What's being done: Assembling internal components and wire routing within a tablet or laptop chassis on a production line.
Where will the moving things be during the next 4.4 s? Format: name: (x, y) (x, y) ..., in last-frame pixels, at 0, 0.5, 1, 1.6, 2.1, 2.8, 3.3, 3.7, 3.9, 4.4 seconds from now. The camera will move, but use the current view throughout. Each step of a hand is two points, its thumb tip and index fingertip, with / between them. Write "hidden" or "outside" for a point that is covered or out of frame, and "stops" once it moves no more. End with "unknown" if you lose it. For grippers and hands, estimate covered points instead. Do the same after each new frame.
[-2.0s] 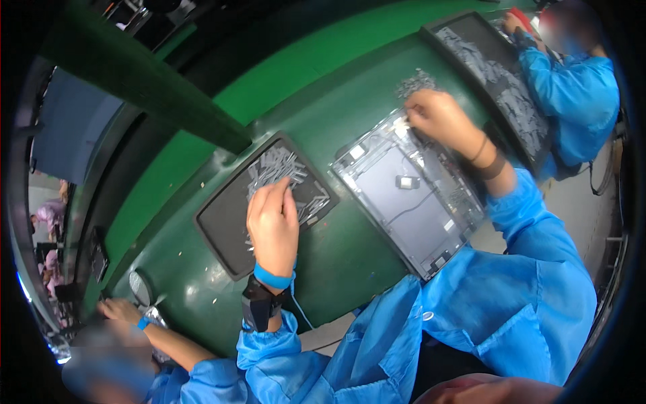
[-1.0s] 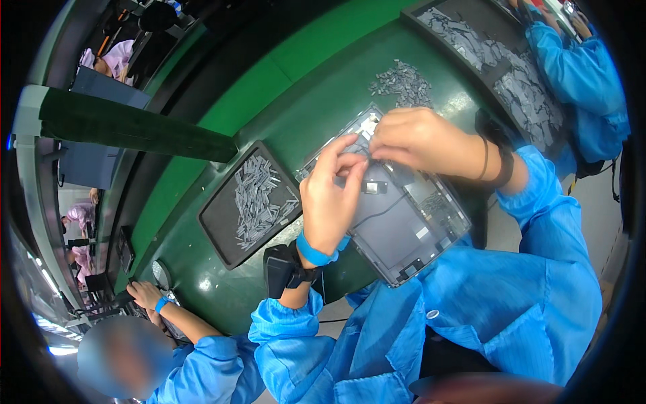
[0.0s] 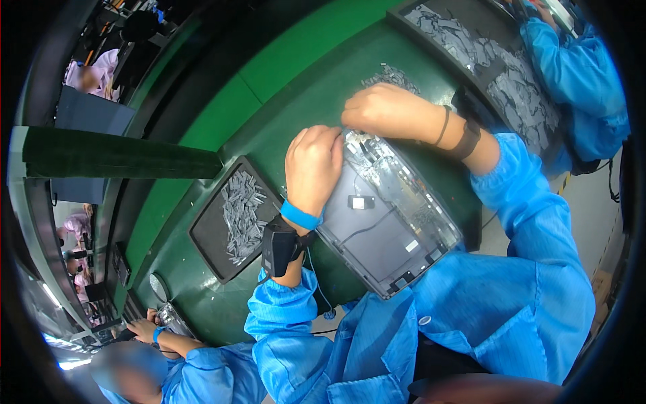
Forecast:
thin gray button strip: hidden hidden hidden hidden hidden hidden hidden (381, 147) (364, 145) hidden
left hand: (339, 140)/(338, 135) (339, 137)/(339, 131) (340, 138)/(337, 134) (346, 133)/(337, 137) (325, 144)/(323, 138) (340, 138)/(337, 135) (351, 147)/(356, 133) (371, 156)/(372, 142) (362, 154)/(363, 144) (331, 140)/(337, 122)
right hand: (357, 128)/(361, 123) (362, 127)/(364, 124) (363, 127)/(366, 125) (363, 127)/(360, 122) (404, 200)/(396, 175) (406, 193)/(393, 175) (405, 168)/(394, 159) (396, 148)/(383, 123) (406, 164)/(391, 142) (392, 158)/(380, 148)

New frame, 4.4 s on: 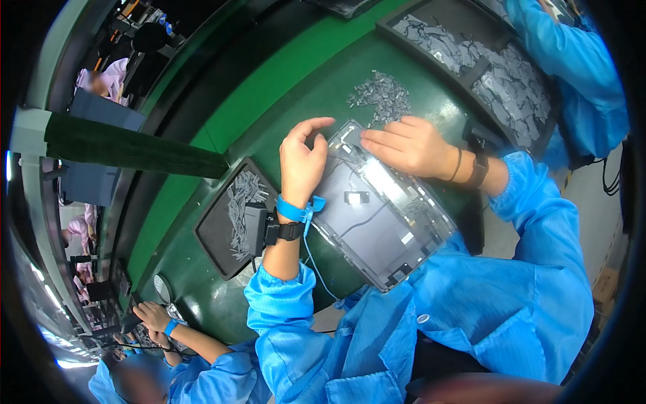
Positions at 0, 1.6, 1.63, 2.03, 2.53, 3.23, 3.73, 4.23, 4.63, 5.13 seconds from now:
open gray tablet chassis: (373, 208) (370, 205) (369, 206) (369, 208) (264, 81) (197, 112) stops
open gray tablet chassis: (345, 6) (345, 6) (345, 6) (345, 6) (345, 6) (345, 6) outside (303, 1) (329, 148) (372, 221)
left hand: (330, 142)/(335, 125) (319, 247)/(301, 223) (322, 245)/(305, 220) (334, 228)/(334, 221) (224, 118)/(228, 119) (265, 67)/(268, 73) (299, 34)/(296, 40) (244, 35)/(244, 37) (227, 157)/(234, 138) (314, 182)/(320, 173)
right hand: (385, 156)/(373, 146) (355, 138)/(364, 118) (355, 136)/(364, 118) (361, 124)/(366, 115) (357, 107)/(358, 105) (355, 120)/(358, 121) (355, 114)/(353, 108) (359, 85)/(357, 81) (376, 73)/(372, 65) (367, 98)/(364, 96)

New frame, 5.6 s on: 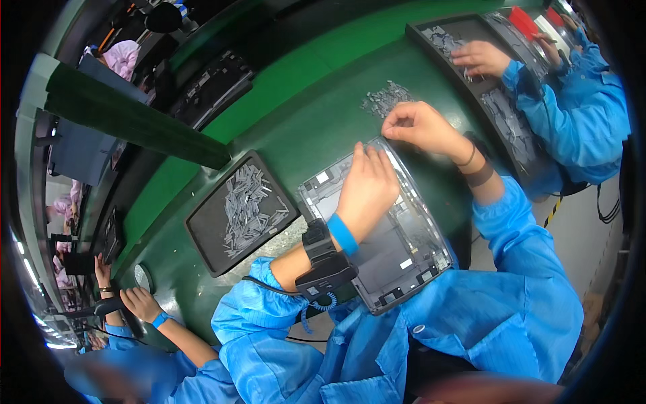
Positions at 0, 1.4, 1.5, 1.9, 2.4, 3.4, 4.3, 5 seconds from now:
left hand: (380, 176)/(379, 154) (273, 229)/(273, 223) (274, 228)/(274, 222) (264, 224)/(264, 218) (261, 213)/(261, 208) (264, 206)/(263, 196) (343, 208)/(348, 191) (342, 208)/(343, 186)
right hand: (388, 136)/(387, 135) (392, 139)/(384, 135) (392, 141)/(385, 136) (389, 144)/(384, 136) (391, 145)/(386, 132) (388, 149)/(379, 141) (386, 156)/(374, 143) (385, 152)/(373, 142)

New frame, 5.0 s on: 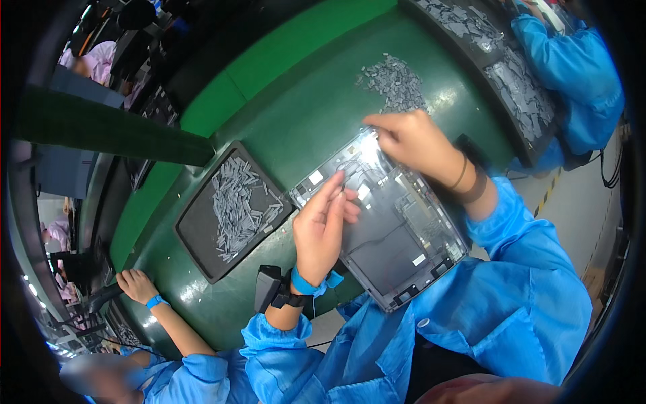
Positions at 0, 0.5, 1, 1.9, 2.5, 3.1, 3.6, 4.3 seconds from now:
right hand: (386, 132)/(372, 123) (383, 131)/(378, 119) (385, 134)/(379, 125) (387, 134)/(376, 123) (392, 137)/(378, 125) (389, 136)/(380, 125) (388, 134)/(378, 124) (391, 124)/(380, 107)

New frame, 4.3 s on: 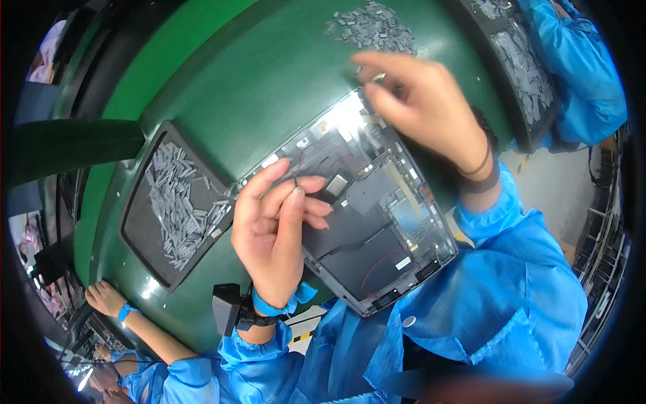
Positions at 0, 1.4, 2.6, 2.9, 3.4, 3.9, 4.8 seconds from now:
open gray tablet chassis: (351, 204) (351, 204) (358, 209) (360, 213) (367, 212) (367, 212) (362, 209)
thin gray button strip: (296, 182) hidden hidden hidden hidden (361, 158) hidden
left hand: (296, 195)/(281, 162) (325, 166)/(324, 133) (324, 117)/(319, 111) (320, 119)/(314, 117) (349, 202)/(354, 182) (342, 203)/(356, 167) (322, 112)/(318, 98)
right hand: (376, 91)/(361, 66) (374, 134)/(346, 103) (352, 103)/(357, 96) (353, 107)/(359, 101) (353, 84)/(336, 73) (400, 163)/(396, 154) (389, 144)/(376, 125)

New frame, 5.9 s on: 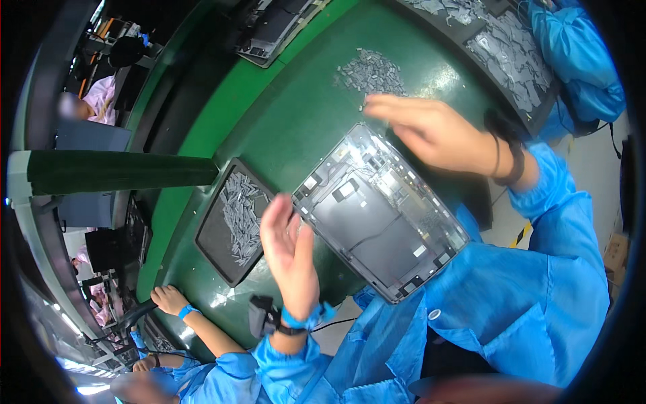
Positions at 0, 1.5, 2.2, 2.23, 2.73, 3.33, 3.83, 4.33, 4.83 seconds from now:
open gray tablet chassis: (381, 212) (257, 103) (194, 90) stops
open gray tablet chassis: (280, 27) outside (310, 77) (313, 89) (368, 213) (373, 205) stops
left hand: (312, 229)/(285, 201) (249, 144)/(252, 140) (264, 105)/(258, 89) (265, 121)/(259, 103) (329, 231)/(312, 198) (338, 244)/(306, 220) (314, 263)/(303, 251) (252, 227)/(248, 224) (248, 214)/(244, 214)
right hand: (402, 149)/(377, 129) outside (407, 107)/(389, 85) (426, 113)/(405, 91) (374, 143)/(353, 130) (407, 205)/(397, 195) (370, 110)/(372, 108) (368, 97)/(368, 93) (356, 121)/(356, 116)

